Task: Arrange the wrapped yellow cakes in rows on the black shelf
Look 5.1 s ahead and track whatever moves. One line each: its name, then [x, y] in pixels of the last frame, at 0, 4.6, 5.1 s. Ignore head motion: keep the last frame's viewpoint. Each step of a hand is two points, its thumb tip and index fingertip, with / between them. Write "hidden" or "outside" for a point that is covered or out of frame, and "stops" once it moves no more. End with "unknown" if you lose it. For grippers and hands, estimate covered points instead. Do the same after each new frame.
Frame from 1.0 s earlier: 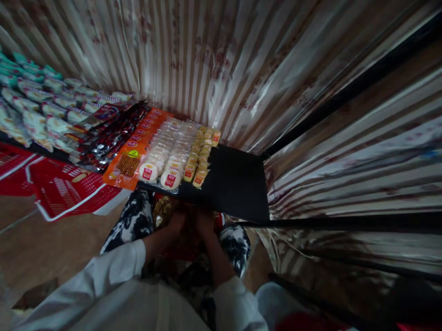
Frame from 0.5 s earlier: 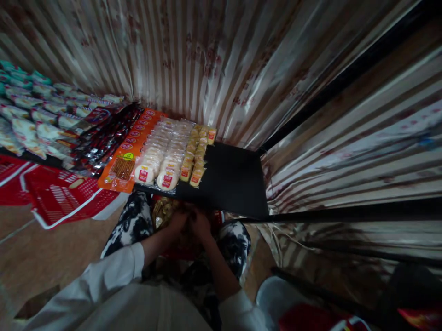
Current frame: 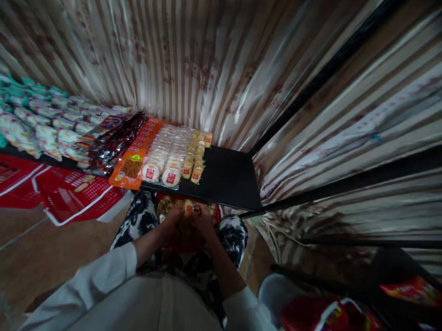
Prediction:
wrapped yellow cake: [191, 210] [208, 143] [208, 143]
right hand: [194, 211]/[193, 205] [193, 219]/[189, 214] [196, 219]/[193, 216]

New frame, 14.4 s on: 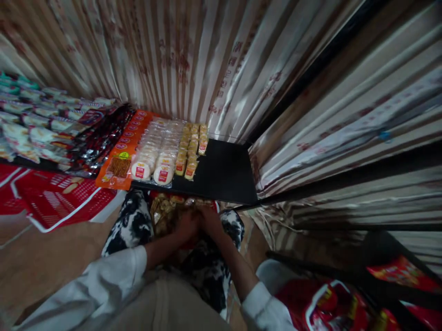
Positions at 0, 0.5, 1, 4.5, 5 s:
wrapped yellow cake: hidden hidden [205, 202] [202, 149] [202, 149]
right hand: [201, 213]/[196, 209] [199, 220]/[199, 218] [210, 204]/[210, 198] unknown

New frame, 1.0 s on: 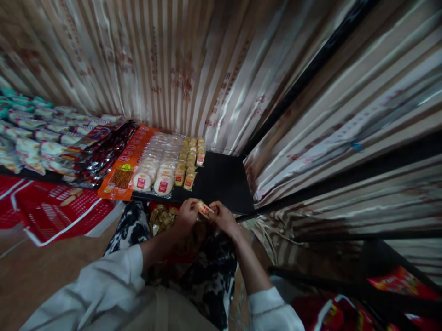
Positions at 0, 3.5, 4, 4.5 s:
wrapped yellow cake: [203, 211] [200, 161] stops

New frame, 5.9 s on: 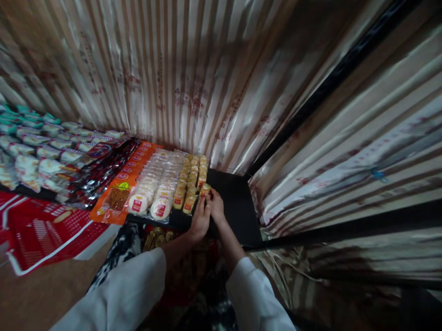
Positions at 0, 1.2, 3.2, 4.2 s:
wrapped yellow cake: hidden hidden [186, 254] [203, 228]
left hand: [208, 206]/[205, 197] [200, 216]/[199, 205] [183, 259]/[188, 243] [196, 234]/[195, 233]
right hand: [206, 194]/[206, 189] [206, 202]/[204, 197] [190, 261]/[189, 257] [202, 238]/[204, 231]

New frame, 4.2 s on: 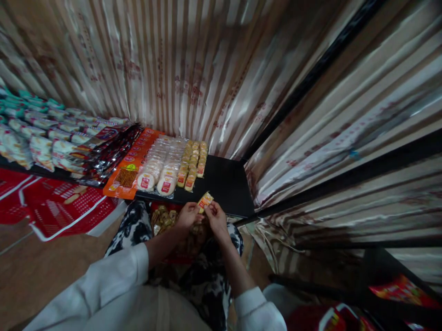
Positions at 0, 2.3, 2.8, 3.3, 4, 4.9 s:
wrapped yellow cake: [205, 201] [200, 175] stops
wrapped yellow cake: hidden hidden hidden [187, 221] [203, 194] [200, 183]
right hand: [205, 206]/[206, 203] [202, 228]/[200, 226] [198, 230]/[195, 227] [190, 223]/[187, 216] [203, 200]/[206, 194] [204, 185]/[204, 183]

